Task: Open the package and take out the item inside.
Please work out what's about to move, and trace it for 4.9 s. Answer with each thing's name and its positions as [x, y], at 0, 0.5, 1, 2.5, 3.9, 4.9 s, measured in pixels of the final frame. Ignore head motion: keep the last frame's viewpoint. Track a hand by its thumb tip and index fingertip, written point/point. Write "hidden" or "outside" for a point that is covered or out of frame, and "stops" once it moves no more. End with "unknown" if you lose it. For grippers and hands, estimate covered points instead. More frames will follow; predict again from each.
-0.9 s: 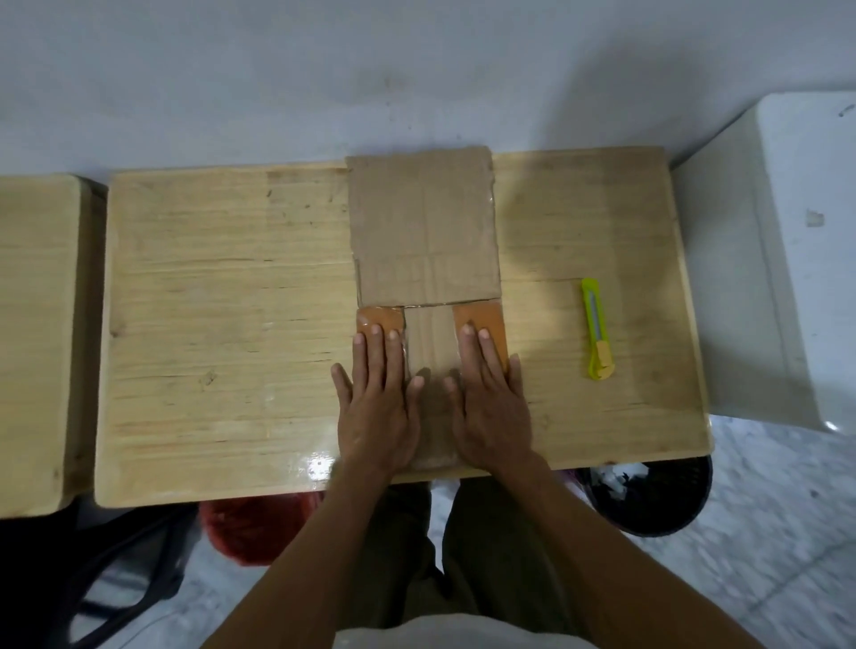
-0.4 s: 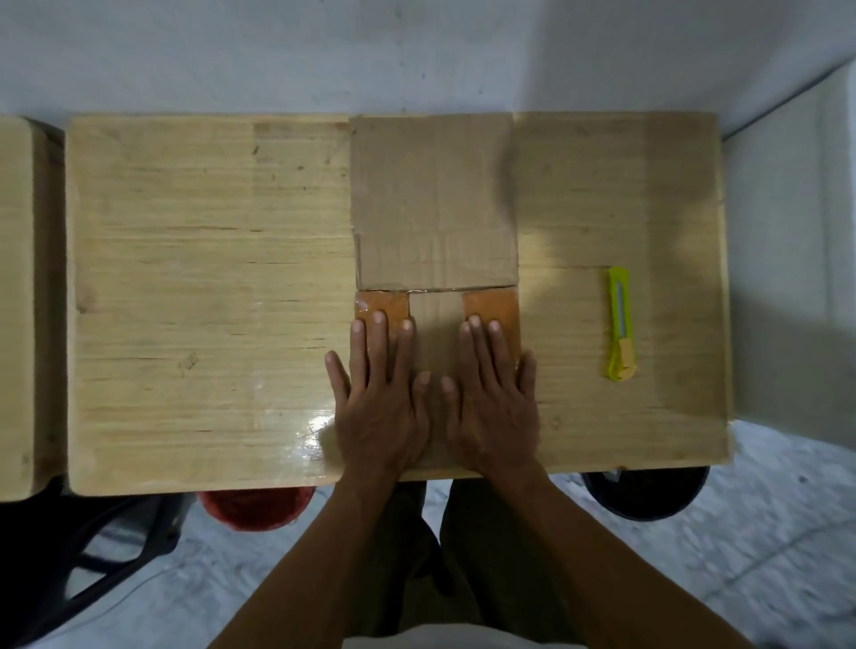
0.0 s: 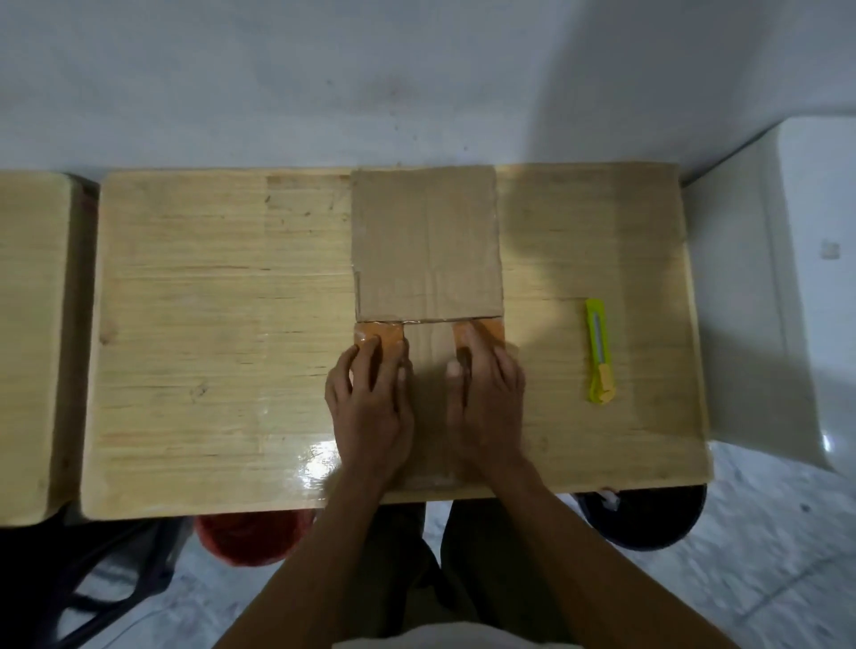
flattened brown cardboard box: [429, 328] [431, 329] [433, 329] [439, 420] [433, 372] [426, 418]
left hand: [399, 377]/[395, 344] [388, 343]/[350, 282] [378, 308]/[350, 277] [417, 377]/[397, 329] [415, 356]/[387, 312] [409, 371]/[380, 326]
right hand: [457, 364]/[469, 329] [467, 311]/[511, 280] [478, 294]/[528, 270] [451, 389]/[488, 331] [449, 359]/[482, 315] [449, 383]/[498, 350]

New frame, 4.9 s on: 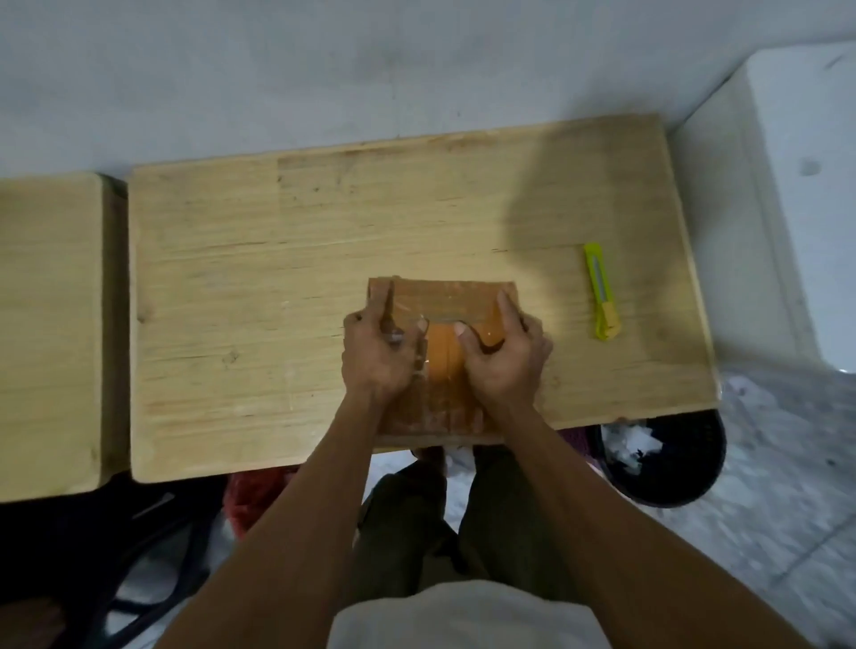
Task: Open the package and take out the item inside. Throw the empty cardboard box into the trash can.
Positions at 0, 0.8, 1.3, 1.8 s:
flattened brown cardboard box: [443, 361] [760, 550] [829, 612] [733, 504]
left hand: [424, 317]/[393, 280] [776, 525]/[760, 436] [841, 584]/[823, 520] [725, 471]/[728, 439]
right hand: [461, 325]/[505, 294] [802, 545]/outside outside [781, 505]/[799, 505]

